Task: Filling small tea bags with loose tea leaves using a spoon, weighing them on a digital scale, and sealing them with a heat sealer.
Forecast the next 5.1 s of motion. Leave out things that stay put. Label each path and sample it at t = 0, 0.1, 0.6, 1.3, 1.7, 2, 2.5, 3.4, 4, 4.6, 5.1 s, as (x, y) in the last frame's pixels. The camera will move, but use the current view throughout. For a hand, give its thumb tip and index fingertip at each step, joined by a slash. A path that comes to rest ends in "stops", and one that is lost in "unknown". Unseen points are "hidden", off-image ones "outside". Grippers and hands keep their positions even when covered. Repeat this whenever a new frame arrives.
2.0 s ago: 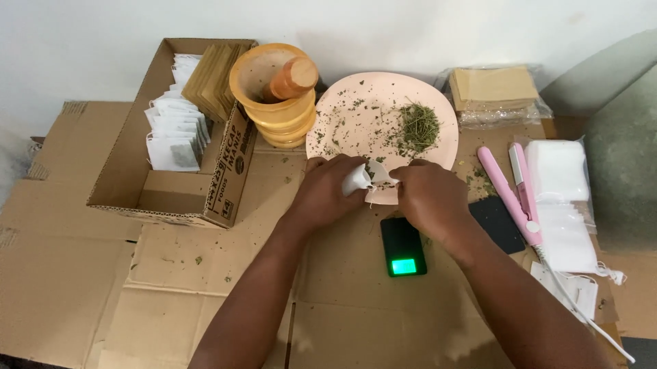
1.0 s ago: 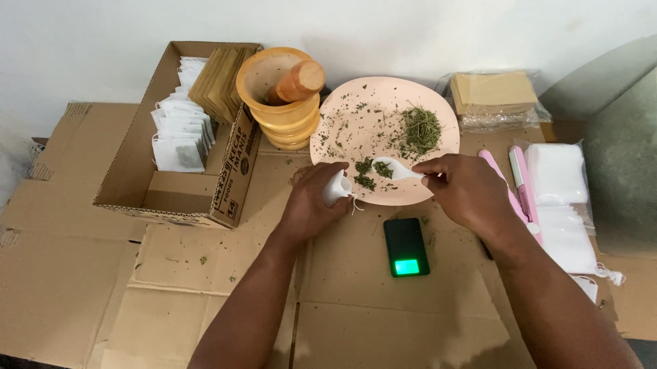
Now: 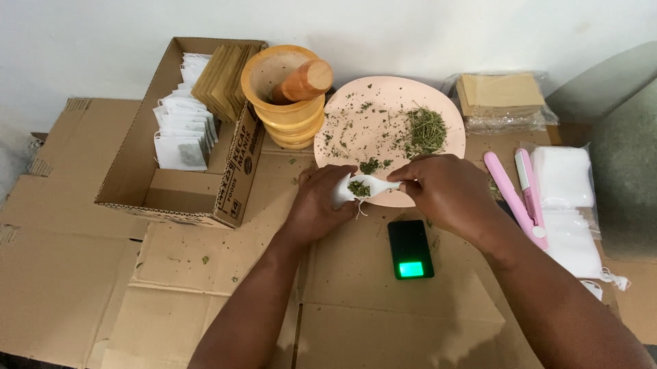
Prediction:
white plastic spoon: (374, 186) (374, 185) (371, 185) (359, 181) (357, 180) (393, 143) (389, 149) (386, 159) (423, 159) (386, 177) (394, 155)
left hand: (355, 202)/(354, 169) (355, 202)/(354, 168) (354, 207)/(356, 170) (357, 205)/(359, 168) (352, 206)/(355, 165) (348, 199)/(350, 164) (347, 198)/(347, 162) (348, 200)/(352, 165) (355, 201)/(360, 168) (365, 198)/(370, 166) (350, 187)/(352, 156)
right hand: (402, 182)/(392, 179) (403, 182)/(394, 179) (397, 174)/(387, 172) (377, 171)/(388, 181) (384, 176)/(391, 184) (431, 135)/(409, 131) (417, 154)/(404, 145) (412, 152)/(399, 150) (455, 167)/(442, 162) (405, 181)/(397, 174) (418, 162)/(406, 156)

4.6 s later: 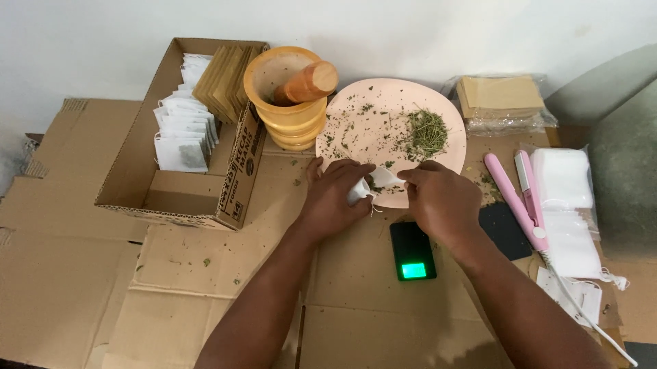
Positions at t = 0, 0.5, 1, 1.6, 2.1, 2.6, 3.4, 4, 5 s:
white plastic spoon: (389, 178) (396, 157) (383, 179) (388, 174) (374, 185) (356, 174) (398, 100) (374, 109) (358, 141)
white drawstring tea bag: (358, 191) (344, 184) (354, 188) (347, 187) (354, 195) (342, 188) (326, 181) stops
left hand: (368, 200)/(373, 168) (353, 189)/(355, 158) (365, 194)/(369, 166) (358, 194)/(358, 158) (362, 206)/(366, 164) (352, 199)/(348, 152) (339, 191)/(332, 148) (337, 186)/(330, 146) (337, 185)/(330, 145)
right hand: (408, 183)/(399, 176) (420, 164)/(408, 158) (402, 185)/(392, 176) (418, 178)/(411, 170) (397, 177)/(388, 175) (374, 170)/(381, 170) (411, 106)/(412, 100) (398, 108)/(387, 103) (380, 134)/(371, 131)

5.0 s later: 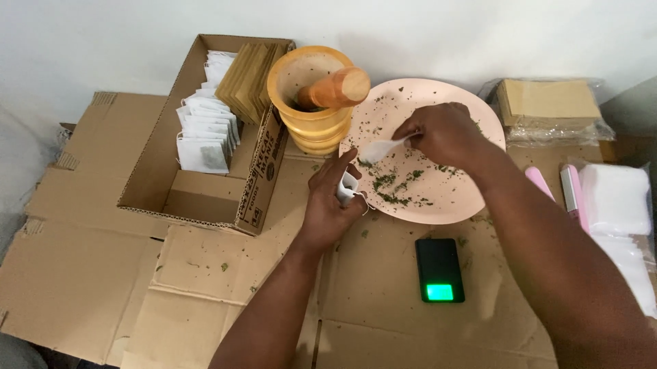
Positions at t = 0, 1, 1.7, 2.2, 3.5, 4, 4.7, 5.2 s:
white plastic spoon: (384, 148) (393, 166) (415, 188) (426, 193) (417, 157) (430, 167) (442, 169) (428, 180)
left hand: (361, 196)/(356, 154) (360, 196)/(354, 152) (357, 198)/(349, 151) (359, 198)/(351, 151) (360, 200)/(354, 153) (362, 198)/(355, 152) (365, 204)/(363, 157) (368, 208)/(367, 159)
right hand: (408, 141)/(399, 137) (415, 156)/(400, 153) (449, 199)/(438, 194) (450, 211)/(441, 196) (444, 155)/(428, 153) (462, 172)/(445, 169) (470, 183)/(454, 175) (451, 191)/(439, 182)

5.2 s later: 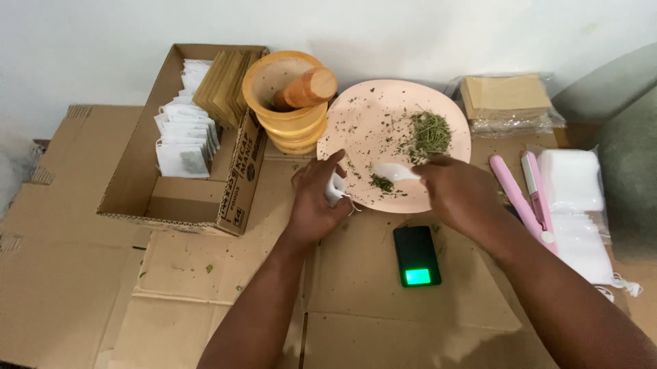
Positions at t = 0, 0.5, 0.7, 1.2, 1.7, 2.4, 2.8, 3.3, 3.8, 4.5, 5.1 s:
white plastic spoon: (400, 172) (411, 178) (396, 185) (389, 183) (396, 165) (403, 172) (397, 185) (396, 186) (380, 193) (352, 184) (416, 178)
white drawstring tea bag: (336, 189) (354, 190) (358, 192) (356, 191) (358, 200) (352, 198) (361, 205) (355, 198) (354, 199) (353, 196) (334, 197)
left hand: (346, 202)/(342, 155) (360, 201)/(360, 154) (366, 204)/(368, 157) (364, 203)/(367, 155) (367, 212)/(374, 166) (361, 207)/(368, 162) (366, 217)/(379, 172) (363, 209)/(367, 164) (362, 213)/(363, 156) (364, 208)/(356, 148) (336, 187)/(348, 137)
right hand: (422, 182)/(411, 174) (441, 205)/(431, 190) (413, 213)/(413, 194) (411, 189)/(404, 182) (418, 172)/(404, 167) (427, 178)/(417, 172) (421, 191)/(408, 186) (420, 190)/(412, 185) (406, 186)/(401, 185) (400, 163)/(404, 184) (440, 185)/(438, 182)

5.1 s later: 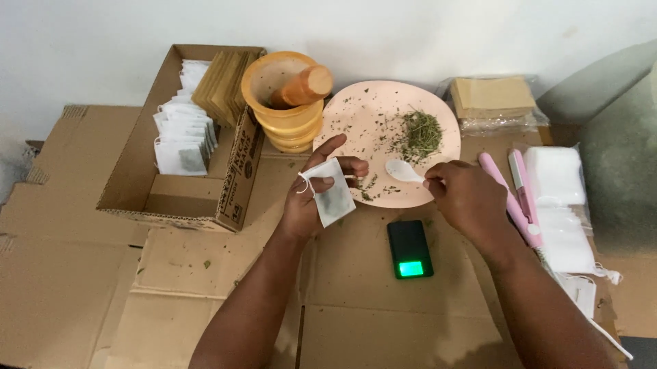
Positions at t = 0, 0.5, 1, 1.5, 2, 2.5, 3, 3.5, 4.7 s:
white plastic spoon: (409, 173) (417, 183) (417, 183) (417, 183) (417, 183) (417, 183) (417, 183) (417, 183) (411, 187)
white drawstring tea bag: (331, 193) (373, 225) (376, 197) (376, 200) (404, 220) (419, 234) (420, 239) stops
left hand: (332, 182)/(343, 135) (375, 203)/(387, 148) (382, 214)/(382, 176) (373, 214)/(373, 204) (360, 207)/(362, 195) (339, 194)/(341, 184) (337, 192)/(340, 184) (330, 188)/(333, 180) (341, 190)/(340, 184)
right hand: (432, 182)/(430, 178) (386, 206)/(379, 194) (404, 183)/(396, 173) (401, 184)/(396, 178) (425, 203)/(423, 194) (447, 232)/(449, 231) (448, 233)/(459, 231) (456, 228)/(463, 227) (446, 197)/(444, 189)

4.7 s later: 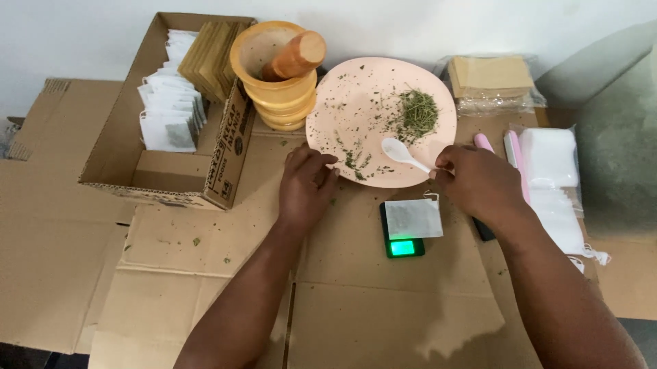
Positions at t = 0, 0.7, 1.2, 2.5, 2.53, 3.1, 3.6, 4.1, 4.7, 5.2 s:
white plastic spoon: (407, 157) (389, 115) (366, 141) (354, 110) (353, 112) (367, 131) (396, 144) (365, 157) (384, 135) (357, 153)
left hand: (334, 167)/(334, 160) (325, 164)/(327, 155) (328, 166)/(330, 158) (322, 162)/(324, 156) (322, 162)/(324, 156) (328, 165)/(328, 158) (349, 172)/(344, 165) (361, 171)/(351, 163) (341, 170)/(338, 163) (350, 171)/(347, 158)
right hand: (441, 175)/(440, 168) (431, 130)/(425, 121) (413, 137)/(398, 129) (396, 113)/(385, 107) (395, 117)/(384, 111) (406, 132)/(394, 128) (431, 166)/(424, 160) (400, 173)/(391, 165) (417, 157)/(408, 147) (396, 170)/(386, 161)

